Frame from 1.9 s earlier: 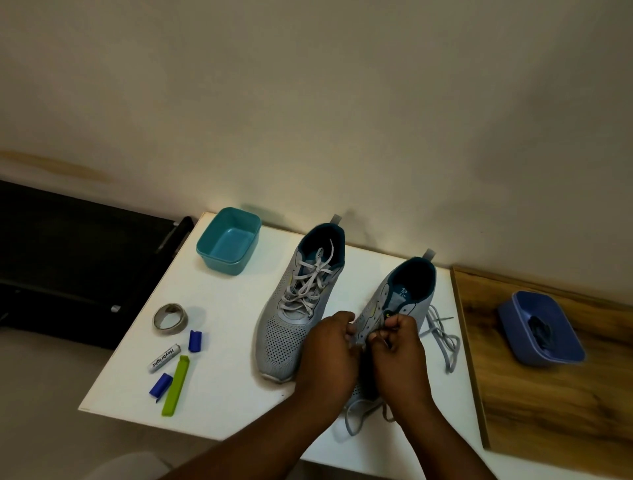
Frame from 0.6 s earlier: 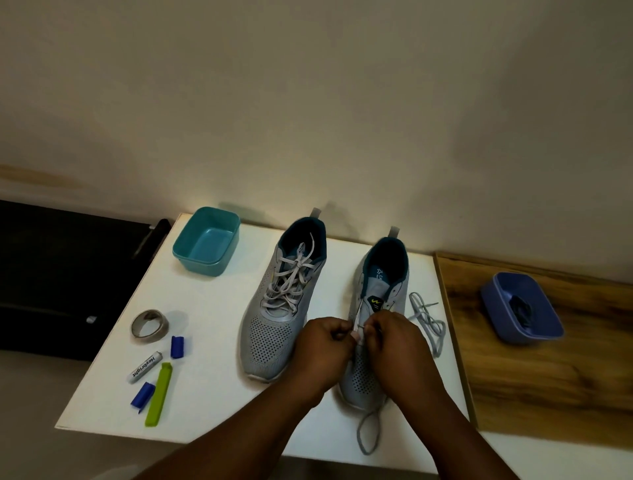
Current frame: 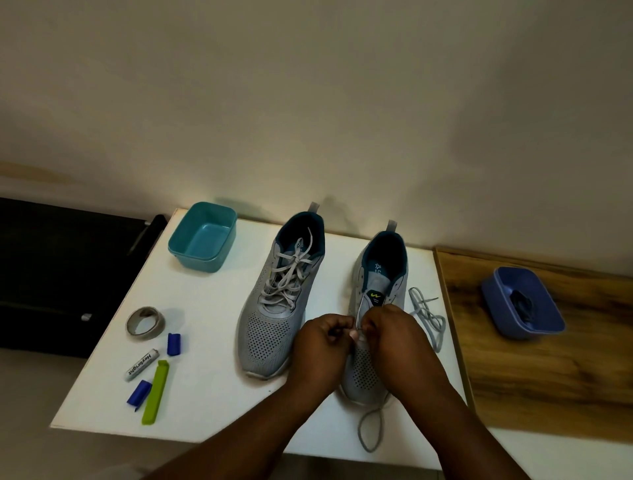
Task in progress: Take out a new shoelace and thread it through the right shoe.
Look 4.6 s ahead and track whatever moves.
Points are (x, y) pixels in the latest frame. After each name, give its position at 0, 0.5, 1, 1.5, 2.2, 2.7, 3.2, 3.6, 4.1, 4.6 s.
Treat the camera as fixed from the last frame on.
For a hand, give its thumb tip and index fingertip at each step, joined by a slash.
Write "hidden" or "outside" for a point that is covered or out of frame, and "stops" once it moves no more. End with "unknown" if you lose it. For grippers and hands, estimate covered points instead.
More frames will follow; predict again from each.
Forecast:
grey sneaker with teal lining: (374, 309) (373, 310) (371, 309) (371, 302) (367, 302) (363, 296) (361, 304) (368, 296) stops
left hand: (352, 333)/(355, 323) (352, 333)/(355, 321) (352, 333)/(354, 322) (356, 332)/(354, 324) (352, 335)/(354, 323) (346, 324)/(347, 315) (339, 318)/(343, 322) (312, 294)/(317, 295) (324, 318)/(314, 332) (325, 287)/(334, 297)
right hand: (368, 328)/(365, 328) (371, 323)/(365, 333) (365, 321)/(360, 330) (364, 321)/(361, 304) (362, 324)/(360, 314) (359, 325)/(353, 297) (349, 329)/(365, 277) (349, 328)/(347, 296) stops

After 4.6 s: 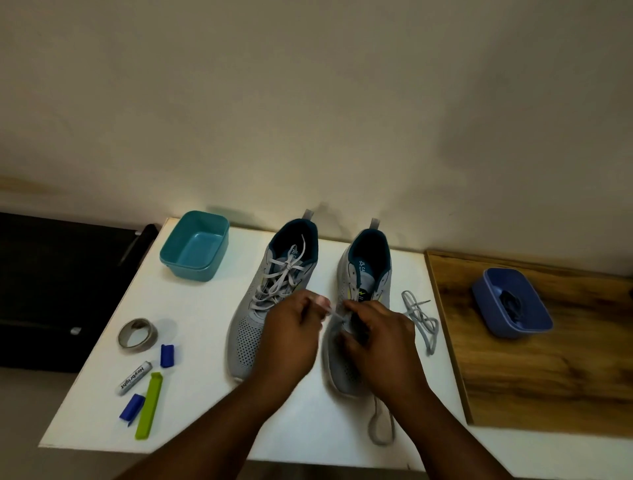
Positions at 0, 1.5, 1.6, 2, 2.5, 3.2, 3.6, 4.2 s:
grey sneaker with teal lining: (360, 301) (365, 301) (365, 301) (369, 300) (374, 300) (375, 306) stops
grey shoelace: (379, 411) (422, 319) (337, 314) (340, 307) (352, 318) (349, 319) (368, 317) (380, 309)
left hand: (319, 293)/(328, 303) (339, 312)/(336, 316) (316, 299)/(314, 305) (330, 303)/(328, 311) (345, 308)/(338, 319) (307, 291)/(308, 306) (322, 307)/(323, 318) (372, 309)/(384, 270)
right hand: (343, 329)/(344, 303) (342, 326)/(345, 300) (345, 327)/(348, 300) (351, 319)/(370, 281) (349, 321)/(357, 311) (355, 325)/(370, 316) (419, 312)/(423, 312) (383, 286)/(380, 290)

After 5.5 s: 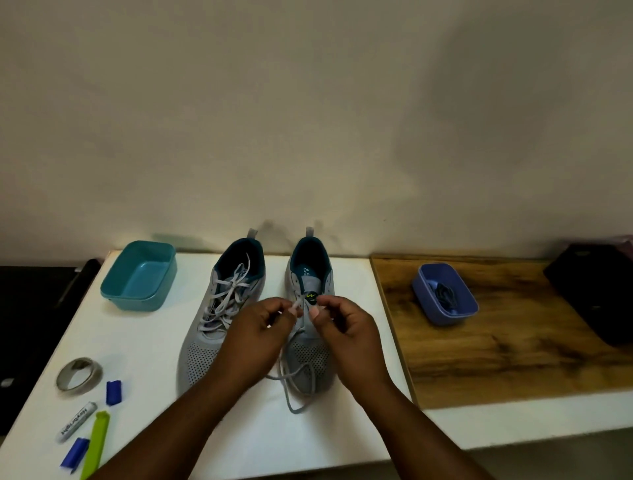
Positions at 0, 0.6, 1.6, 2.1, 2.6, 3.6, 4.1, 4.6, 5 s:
grey sneaker with teal lining: (310, 317) (310, 317) (307, 313) (307, 315) (306, 311) (299, 307) (301, 309) stops
grey shoelace: (295, 364) (298, 369) (302, 391) (300, 393) (302, 390) (308, 394) stops
left hand: (293, 308)/(304, 314) (298, 314)/(304, 314) (314, 313)/(314, 310) (312, 315)/(313, 313) (315, 314)/(317, 313) (313, 319)/(313, 317) (314, 321)/(309, 317) (308, 323)/(310, 320) (300, 329)/(303, 327)
right hand: (311, 312)/(309, 303) (328, 309)/(328, 316) (327, 325)/(318, 326) (329, 316)/(322, 326) (334, 314)/(327, 328) (329, 325)/(317, 322) (322, 335)/(320, 318) stops

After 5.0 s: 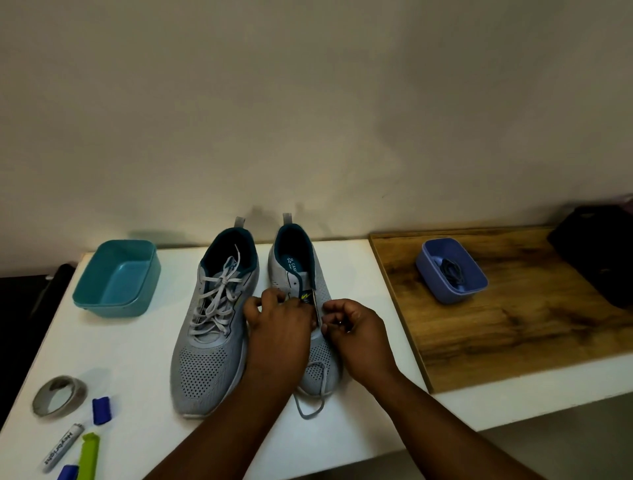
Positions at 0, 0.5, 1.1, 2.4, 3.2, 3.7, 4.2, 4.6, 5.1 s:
grey sneaker with teal lining: (307, 304) (310, 300) (299, 304) (305, 304) (293, 307) (288, 312) (299, 310) (301, 307) (302, 317)
grey shoelace: (318, 394) (324, 380) (313, 324) (350, 298) (309, 325) (283, 326) (316, 322) (328, 314) (333, 309)
left hand: (302, 321)/(304, 319) (331, 325)/(316, 306) (325, 327)/(315, 306) (333, 359)/(307, 310) (296, 318)/(295, 312) (217, 255)/(229, 270) (297, 312)/(299, 298) (296, 308)/(289, 307) (273, 246)/(289, 249)
right hand: (325, 326)/(323, 307) (340, 317)/(339, 302) (327, 320)/(320, 298) (403, 278)/(400, 283) (300, 335)/(313, 297) (304, 334)/(301, 289) (330, 319)/(320, 311) (362, 307)/(355, 310) (372, 261)/(363, 257)

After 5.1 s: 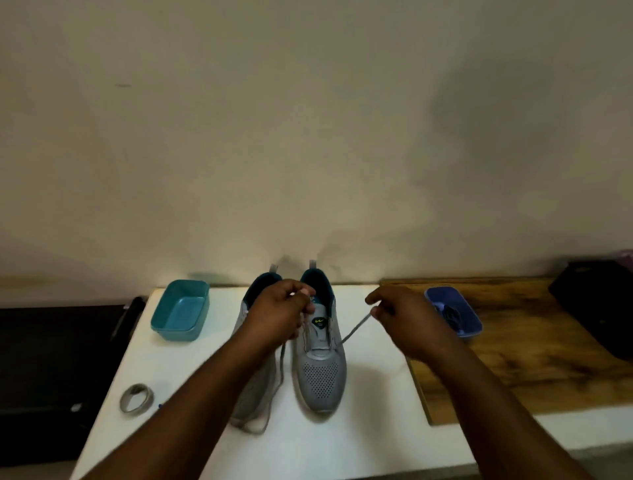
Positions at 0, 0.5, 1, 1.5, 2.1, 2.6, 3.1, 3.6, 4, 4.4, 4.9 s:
grey shoelace: (343, 340) (380, 306) (438, 287) (447, 243) (469, 241) (444, 253) (451, 248) (350, 404) (349, 401) (390, 389) (348, 400)
left hand: (301, 291)/(312, 294) (329, 170)/(358, 173) (364, 48)/(429, 9) outside outside outside outside (258, 329)/(274, 340) (312, 342)/(314, 341) (320, 332)/(321, 328) (325, 336)/(325, 334)
right hand: (374, 305)/(368, 301) (425, 194)/(405, 196) (505, 90)/(470, 56) outside/(438, 16) outside/(447, 27) outside/(434, 15) outside/(473, 15) (410, 350)/(416, 369) (336, 343)/(344, 342) (328, 343)/(329, 341) (335, 348)/(327, 343)

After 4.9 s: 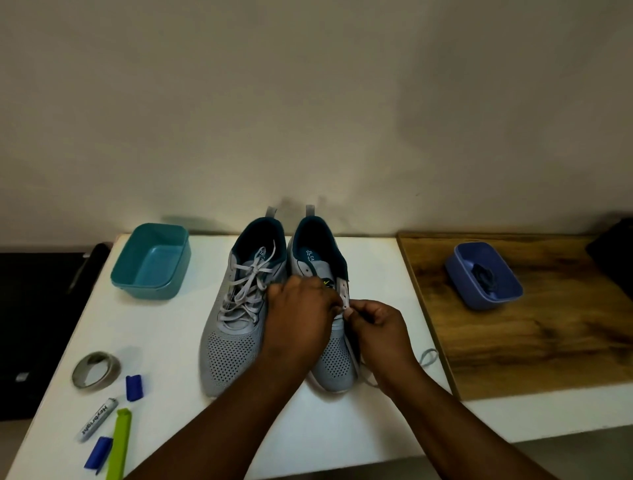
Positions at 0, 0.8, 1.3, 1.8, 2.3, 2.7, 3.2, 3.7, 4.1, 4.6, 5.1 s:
grey sneaker with teal lining: (328, 302) (324, 300) (329, 298) (324, 299) (323, 300) (324, 296) (321, 296) (322, 297) (320, 296) (316, 289) (316, 289)
grey shoelace: (364, 374) (356, 373) (360, 366) (356, 365) (349, 320) (355, 316) (355, 315) (344, 317) (346, 318) (374, 301) (345, 333)
left hand: (337, 298)/(336, 295) (338, 304)/(335, 300) (355, 310)/(335, 301) (353, 320)/(329, 301) (344, 322)/(326, 296) (342, 325)/(327, 295) (337, 325)/(318, 287) (338, 326)/(321, 289) (337, 326)/(324, 279) (372, 324)/(349, 340) (333, 285)/(355, 304)
right hand: (347, 312)/(338, 306) (346, 308)/(338, 310) (360, 298)/(362, 306) (350, 301)/(345, 295) (356, 292)/(356, 297) (362, 293)/(364, 269) (427, 268)/(423, 280) (344, 296)/(344, 299) (336, 318)/(339, 312) (452, 237)/(450, 239) (343, 335)/(329, 336)

